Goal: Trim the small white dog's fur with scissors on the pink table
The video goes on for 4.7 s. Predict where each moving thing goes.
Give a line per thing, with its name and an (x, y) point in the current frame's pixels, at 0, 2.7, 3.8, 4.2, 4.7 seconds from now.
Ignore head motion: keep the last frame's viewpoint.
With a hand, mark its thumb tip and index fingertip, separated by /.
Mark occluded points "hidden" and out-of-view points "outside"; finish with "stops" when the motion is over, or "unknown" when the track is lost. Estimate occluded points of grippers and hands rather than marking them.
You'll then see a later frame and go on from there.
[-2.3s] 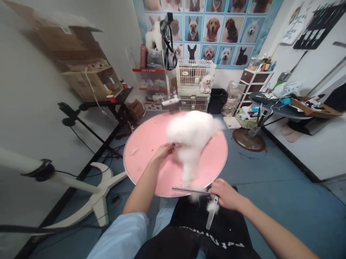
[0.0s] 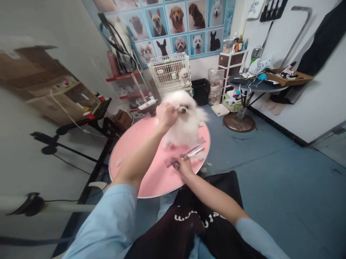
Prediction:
small fluffy white dog: (183, 122) (176, 117) (176, 113) (180, 116) (176, 117)
purple-backed metal comb: (183, 157) (175, 171) stops
steel grooming scissors: (187, 156) (175, 150) (186, 140) (193, 143) (195, 137)
left hand: (176, 111)/(175, 114) (168, 115)/(166, 116) (163, 110)/(160, 112) (165, 109)/(163, 112) (166, 113)/(163, 116)
right hand: (173, 151)/(178, 155) (170, 154)/(173, 152) (181, 146)/(184, 141) (190, 145)/(191, 140) (193, 145)/(192, 141)

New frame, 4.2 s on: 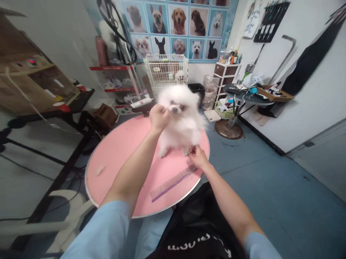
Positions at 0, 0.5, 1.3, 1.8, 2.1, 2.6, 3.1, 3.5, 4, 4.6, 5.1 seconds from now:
steel grooming scissors: (191, 150) (194, 143) (194, 135) (195, 134) (193, 133) (193, 137) (197, 136) (196, 132) (191, 139) (183, 149) (184, 146)
left hand: (166, 110)/(163, 114) (166, 115)/(164, 118) (161, 110)/(159, 114) (164, 110)/(161, 114) (165, 110)/(162, 113) (167, 110)/(163, 114) (164, 111)/(161, 114) (163, 112)/(159, 115) (165, 110)/(162, 113) (171, 108)/(166, 111) (175, 110)/(175, 111)
right hand: (189, 151)/(189, 146) (192, 152)/(191, 147) (193, 148)/(191, 142) (193, 147)/(193, 140) (192, 148)/(192, 142) (188, 149)/(191, 142) (195, 144)/(194, 140) (195, 143)/(196, 138) (188, 148)/(189, 142) (184, 154)/(185, 152) (182, 154)/(183, 151)

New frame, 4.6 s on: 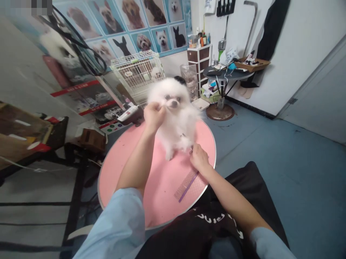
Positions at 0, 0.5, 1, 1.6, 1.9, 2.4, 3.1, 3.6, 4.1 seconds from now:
steel grooming scissors: (188, 144) (188, 141) (185, 136) (190, 131) (192, 128) (197, 133) (194, 128) (194, 124) (196, 126)
left hand: (162, 108)/(160, 112) (168, 109)/(168, 109) (162, 109)/(158, 113) (163, 111)/(161, 115) (163, 112)/(160, 115) (161, 113)/(157, 117) (158, 113)/(156, 118) stops
right hand: (191, 148)/(191, 146) (189, 149)/(189, 145) (182, 150)/(184, 144) (191, 146)/(193, 140) (193, 144)/(195, 137) (197, 140)/(195, 136) (196, 138)/(194, 133) (197, 134)/(195, 130) (195, 134)/(193, 129)

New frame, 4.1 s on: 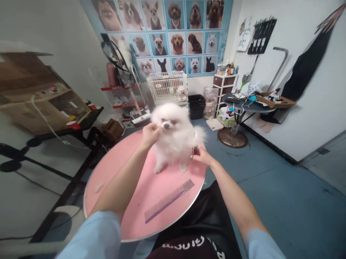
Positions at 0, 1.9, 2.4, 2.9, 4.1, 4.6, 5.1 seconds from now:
steel grooming scissors: (194, 148) (195, 143) (193, 155) (189, 154) (185, 154) (180, 154) (159, 173)
right hand: (190, 156)/(191, 150) (196, 148)/(194, 143) (191, 159)/(187, 149) (190, 160)/(189, 157) (184, 164)/(186, 162) (177, 164)/(180, 162) (151, 178)/(156, 173)

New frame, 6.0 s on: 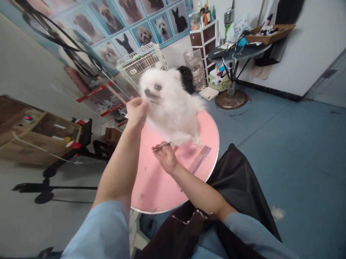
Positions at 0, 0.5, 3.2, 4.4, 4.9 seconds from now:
steel grooming scissors: (161, 147) (163, 151) (158, 145) (169, 147) (169, 149)
right hand: (158, 144)/(164, 143) (155, 149)/(164, 148) (157, 145)/(160, 145) (169, 146)/(168, 143) (170, 143)/(167, 143)

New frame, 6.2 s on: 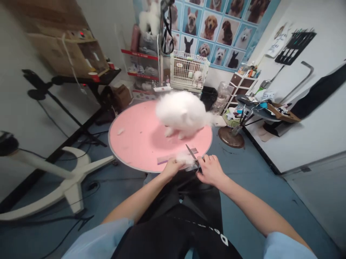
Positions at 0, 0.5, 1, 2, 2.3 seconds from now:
small fluffy white dog: (183, 114) (183, 114) (183, 114) (172, 100) (172, 100)
purple-backed metal comb: (172, 157) (172, 157) (172, 157) (185, 132) (188, 134)
steel grooming scissors: (194, 158) (176, 171) (175, 153) (181, 140) (176, 146)
left hand: (187, 162)/(188, 160) (159, 164)/(160, 170) (128, 138)/(130, 135) (168, 140)/(168, 141) (168, 138)/(170, 140)
right hand: (199, 172)/(199, 161) (185, 184)/(183, 172) (184, 160)/(180, 154) (180, 141)/(179, 142) (178, 132)/(179, 140)

